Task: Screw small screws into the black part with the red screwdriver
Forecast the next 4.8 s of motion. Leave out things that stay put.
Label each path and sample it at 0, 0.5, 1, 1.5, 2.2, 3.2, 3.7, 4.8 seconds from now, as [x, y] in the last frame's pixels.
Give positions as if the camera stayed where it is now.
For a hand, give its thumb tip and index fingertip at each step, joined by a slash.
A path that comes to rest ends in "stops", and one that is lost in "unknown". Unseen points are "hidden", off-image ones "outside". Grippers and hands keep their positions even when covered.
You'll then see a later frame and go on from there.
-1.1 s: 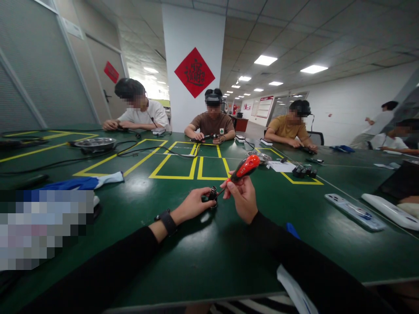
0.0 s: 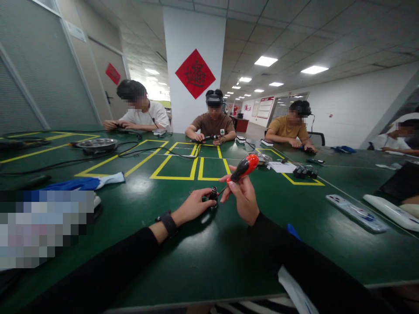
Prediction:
red and black screwdriver: [238, 174] [242, 178] [244, 177] [245, 178] [261, 179] [240, 183] [237, 183] [231, 185]
left hand: [216, 201]/[219, 198] [216, 201]/[219, 198] [216, 201]/[218, 198] [216, 201]/[219, 197] [218, 207]/[217, 184] [214, 201]/[213, 183] [193, 185]/[190, 187] [197, 190]/[193, 190]
right hand: [232, 182]/[232, 171] [233, 180]/[233, 172] [234, 178]/[234, 173] [231, 181]/[232, 176] [254, 173]/[243, 177] [239, 176]/[234, 179] [232, 181]/[237, 179] [232, 183]/[233, 182]

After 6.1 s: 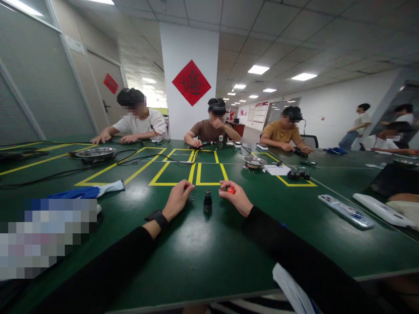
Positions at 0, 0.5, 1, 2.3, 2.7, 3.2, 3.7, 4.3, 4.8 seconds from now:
red and black screwdriver: [230, 189] [223, 206] [220, 207] [220, 207] [221, 207] [222, 206] [223, 206] [231, 182] [232, 189]
small screw: [203, 193] [207, 193] [209, 195] [211, 201] hidden hidden hidden hidden hidden
left hand: [194, 185]/[192, 189] [206, 192]/[204, 188] [206, 194]/[211, 188] [210, 211]/[211, 200] [212, 211]/[211, 203] [212, 212]/[211, 202] [209, 209]/[213, 191] [211, 207]/[213, 195] [212, 205]/[211, 199]
right hand: [221, 193]/[223, 188] [218, 207]/[212, 204] [214, 200]/[213, 198] [215, 202]/[215, 202] [213, 205]/[213, 205] [213, 206]/[213, 207] [230, 201]/[217, 204] [224, 189]/[223, 186] [224, 194]/[223, 191]

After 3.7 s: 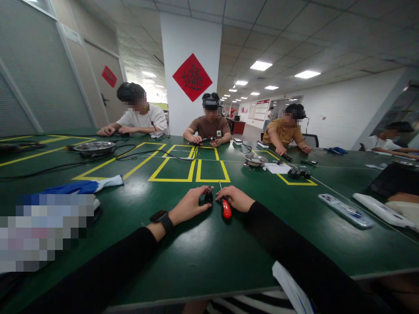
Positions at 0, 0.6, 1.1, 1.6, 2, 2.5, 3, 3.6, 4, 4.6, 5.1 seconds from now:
red and black screwdriver: [225, 203] [233, 179] [236, 186] [233, 184] [233, 182] [233, 176] [232, 175] [233, 176] [231, 176] [236, 185] [237, 186]
left hand: [210, 206]/[214, 188] [212, 204]/[214, 192] [212, 202]/[212, 196] stops
right hand: [230, 198]/[218, 201] [225, 186]/[224, 183] [226, 191]/[225, 188] [224, 190]/[223, 186] [224, 188]/[223, 184] [225, 182]/[227, 179] [225, 184]/[227, 169] [224, 184]/[225, 178] [229, 184]/[227, 173] [226, 187]/[227, 184] [226, 186]/[228, 184]

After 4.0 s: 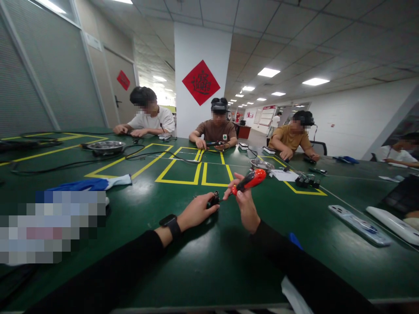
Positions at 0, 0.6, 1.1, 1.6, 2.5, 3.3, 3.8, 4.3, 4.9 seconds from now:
red and black screwdriver: [244, 183] [248, 192] [250, 193] [250, 191] [248, 183] [251, 183] [247, 181] stops
right hand: [239, 190]/[237, 179] [235, 193]/[236, 190] [235, 192]/[237, 190] [236, 191]/[238, 189] [240, 187]/[240, 177] [238, 187]/[240, 181] [237, 189]/[235, 184] stops

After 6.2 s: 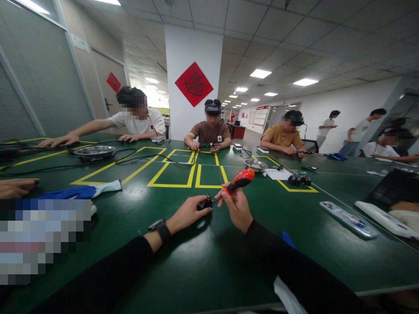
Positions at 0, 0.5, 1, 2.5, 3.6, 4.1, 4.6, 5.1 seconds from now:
right hand: [224, 193]/[224, 187] [226, 193]/[224, 187] [227, 187]/[226, 180] [229, 188]/[229, 179] [228, 191]/[227, 182] stops

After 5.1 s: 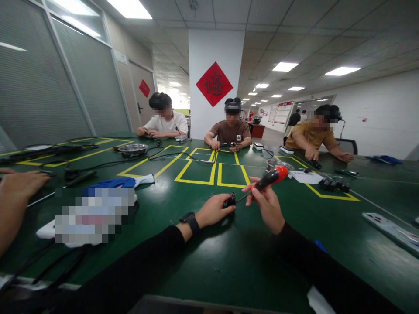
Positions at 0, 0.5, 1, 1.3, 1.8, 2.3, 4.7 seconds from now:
red and black screwdriver: [263, 182] [260, 180] [262, 182] [265, 179] [265, 180] [264, 180] [240, 211]

